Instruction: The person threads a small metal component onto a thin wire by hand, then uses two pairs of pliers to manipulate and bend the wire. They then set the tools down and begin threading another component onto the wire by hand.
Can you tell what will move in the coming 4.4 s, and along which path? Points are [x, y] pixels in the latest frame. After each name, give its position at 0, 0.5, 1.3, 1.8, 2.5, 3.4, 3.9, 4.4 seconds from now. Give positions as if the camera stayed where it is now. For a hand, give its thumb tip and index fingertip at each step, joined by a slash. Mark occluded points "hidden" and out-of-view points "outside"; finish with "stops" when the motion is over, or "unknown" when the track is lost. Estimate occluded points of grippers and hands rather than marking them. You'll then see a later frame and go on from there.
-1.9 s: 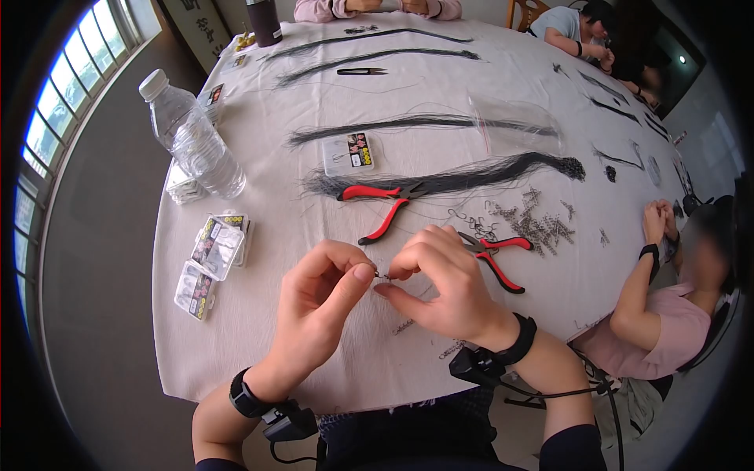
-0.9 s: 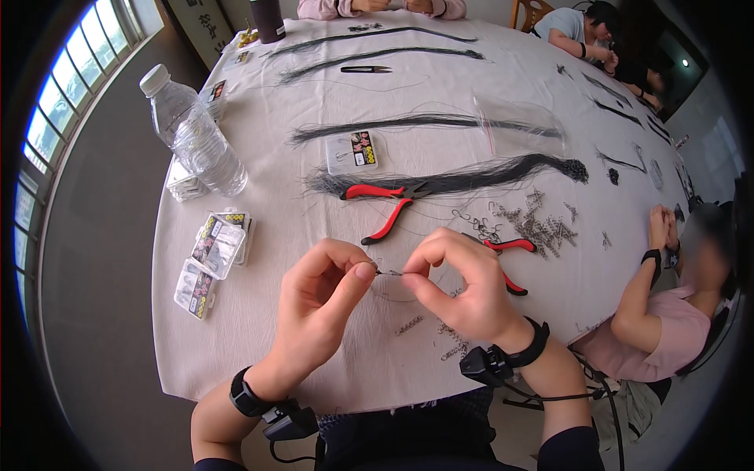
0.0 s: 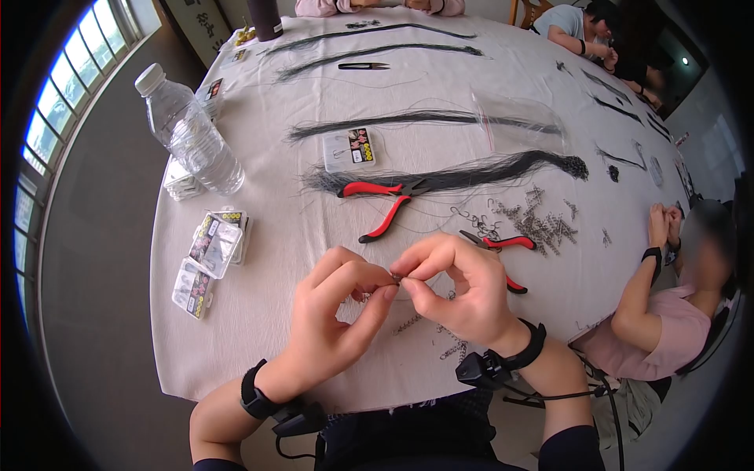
thin black wire: [398, 280] [397, 283] [407, 294] [401, 283] stops
right hand: [407, 286]/[414, 277] [402, 290]/[409, 281] [405, 306]/[421, 290] [409, 284]/[429, 271] [405, 287]/[432, 291] [414, 311]/[425, 320] [415, 296]/[418, 295] [408, 288]/[414, 280]

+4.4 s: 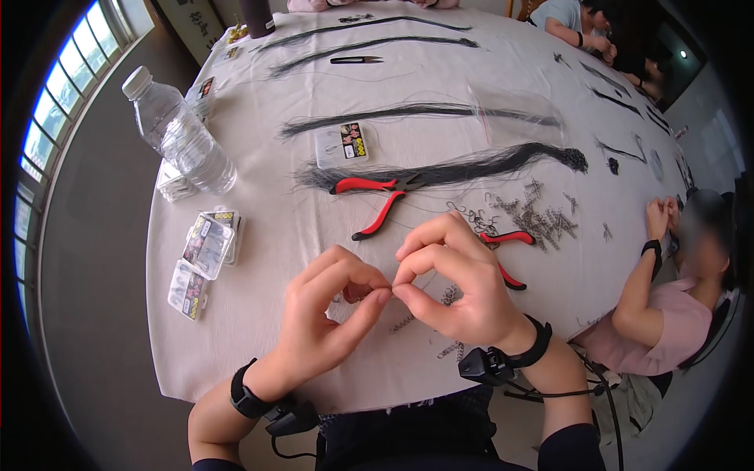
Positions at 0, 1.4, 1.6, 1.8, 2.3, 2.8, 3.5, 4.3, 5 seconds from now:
small metal spring with swivel: [370, 291] [372, 288] [370, 288] [368, 289] [362, 298] [366, 294] [366, 297] [385, 296] [392, 275]
left hand: [382, 294]/[380, 288] [363, 280]/[364, 284] [360, 277]/[363, 284] [362, 282]/[359, 283] [374, 296]/[368, 291] [376, 293]/[376, 288] [378, 296]/[375, 290] [374, 308]/[376, 297] [376, 290]/[374, 282]
right hand: [402, 288]/[407, 280] [400, 283]/[403, 275] [400, 286]/[406, 274] [403, 295]/[411, 288] [400, 297]/[402, 287] [393, 300]/[399, 290] [399, 292]/[421, 276] [397, 295]/[419, 288] [404, 277]/[426, 261]

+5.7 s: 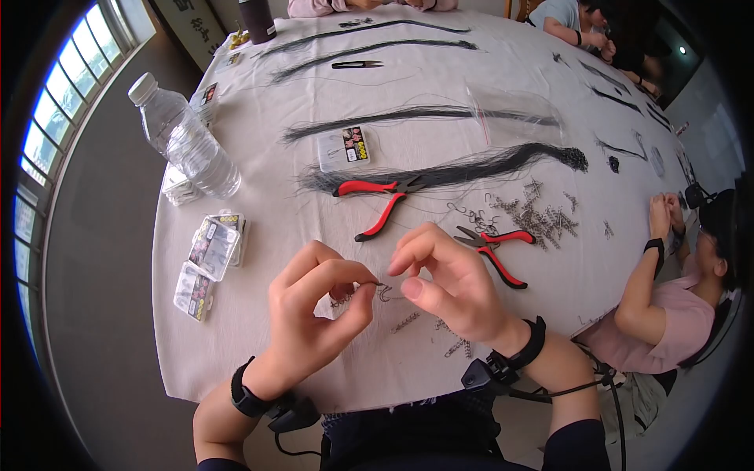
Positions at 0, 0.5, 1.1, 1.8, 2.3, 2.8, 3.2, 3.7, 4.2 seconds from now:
small metal spring with swivel: [382, 292] [393, 287] [386, 291] [382, 292] [388, 287] [371, 272] [364, 265] [307, 230] [298, 216]
thin black wire: [386, 286] [386, 298] [389, 291] [389, 292] [405, 277] [380, 293] [373, 296] [373, 296] [327, 300]
left hand: [364, 288]/[367, 278] [372, 295]/[374, 279] [372, 299]/[373, 289] [360, 295]/[364, 282] [382, 301]/[385, 288] [367, 275]/[365, 270] [357, 264]/[351, 245] [297, 230]/[291, 215] [300, 228]/[293, 216]
right hand: [401, 291]/[396, 271] [399, 293]/[397, 283] [393, 299]/[397, 291] [393, 299]/[397, 291] [415, 280]/[416, 271] [397, 287]/[402, 265] [385, 279]/[394, 269] [335, 282]/[354, 276] [340, 279]/[349, 274]

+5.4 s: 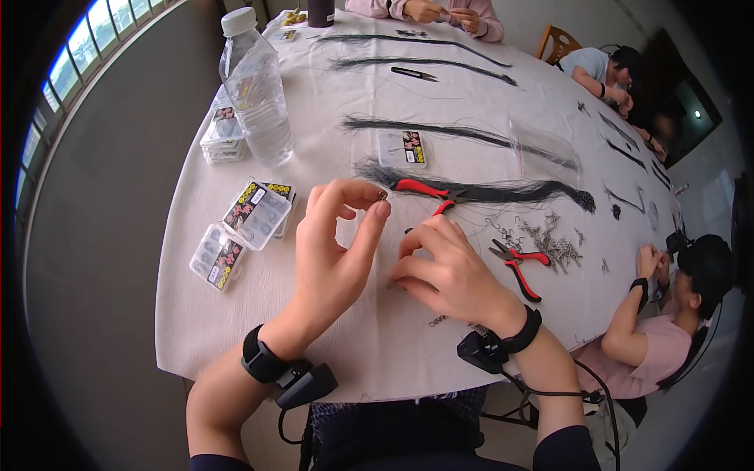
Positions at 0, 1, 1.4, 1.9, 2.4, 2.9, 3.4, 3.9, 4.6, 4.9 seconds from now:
small metal spring with swivel: [383, 197] [392, 205] [422, 243] [430, 271] [423, 274] [442, 270] stops
thin black wire: [391, 284] [412, 267] [461, 262] [473, 267] [469, 279] [476, 277] [474, 276] [471, 282] [472, 275] [471, 275]
left hand: [381, 206]/[373, 196] [390, 217]/[388, 204] [421, 256]/[424, 237] [431, 281]/[442, 263] [423, 280]/[431, 271] [438, 277]/[437, 263] [436, 280]/[437, 267] [438, 283]/[441, 276] stops
right hand: [407, 282]/[400, 276] [429, 263]/[423, 260] [461, 263]/[465, 257] [465, 273]/[469, 267] [469, 284]/[471, 267] [456, 283]/[462, 278] [453, 285]/[456, 281] [454, 279]/[460, 267] [459, 278]/[462, 271] [461, 280]/[463, 274]

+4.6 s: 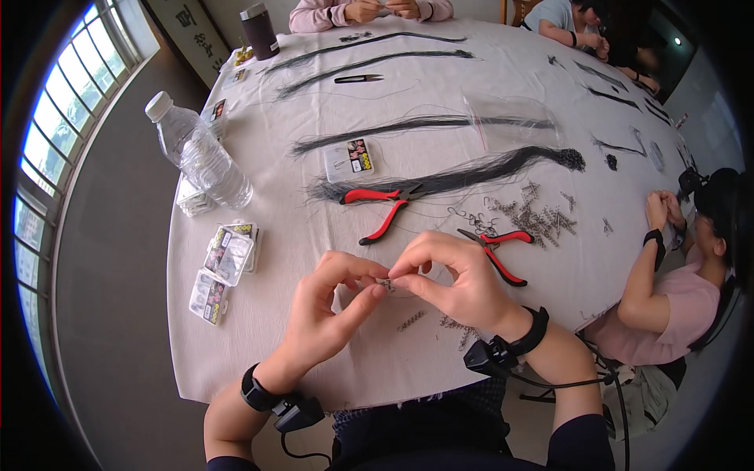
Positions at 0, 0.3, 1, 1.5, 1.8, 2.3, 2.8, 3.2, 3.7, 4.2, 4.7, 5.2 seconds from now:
small metal spring with swivel: [383, 283] [384, 283] [367, 286] [367, 290] [366, 289] [359, 289] [359, 294] [355, 290] [360, 299] [356, 296] [358, 296] [363, 298]

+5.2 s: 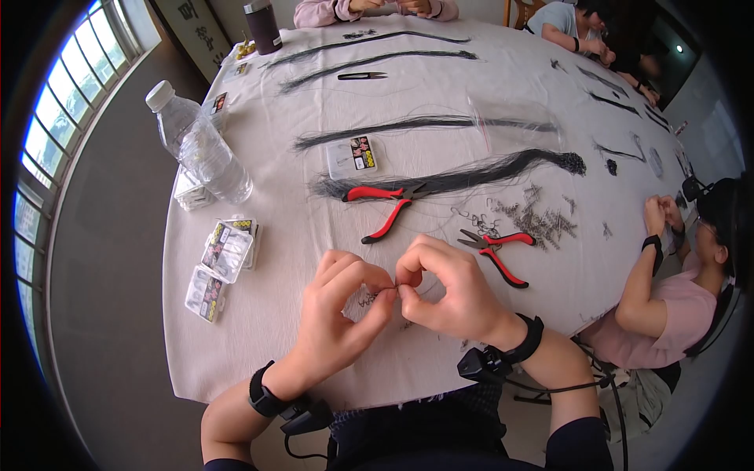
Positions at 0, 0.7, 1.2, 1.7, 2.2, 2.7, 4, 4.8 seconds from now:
small metal spring with swivel: [366, 298] [365, 298] [371, 293] [379, 288] [354, 291] [352, 290] [374, 289] [375, 289]
left hand: [387, 293]/[384, 287] [386, 295]/[384, 287] [384, 293]/[384, 289] [374, 279]/[375, 279] [377, 286]/[377, 284] [378, 287]/[374, 283] [383, 288]/[381, 282] [384, 290]/[384, 285]
right hand: [402, 291]/[408, 281] [401, 291]/[406, 285] [412, 274]/[414, 273] [391, 291]/[378, 291] [392, 283]/[380, 302] [394, 288]/[385, 290] [405, 285]/[416, 280] [395, 298]/[411, 283]

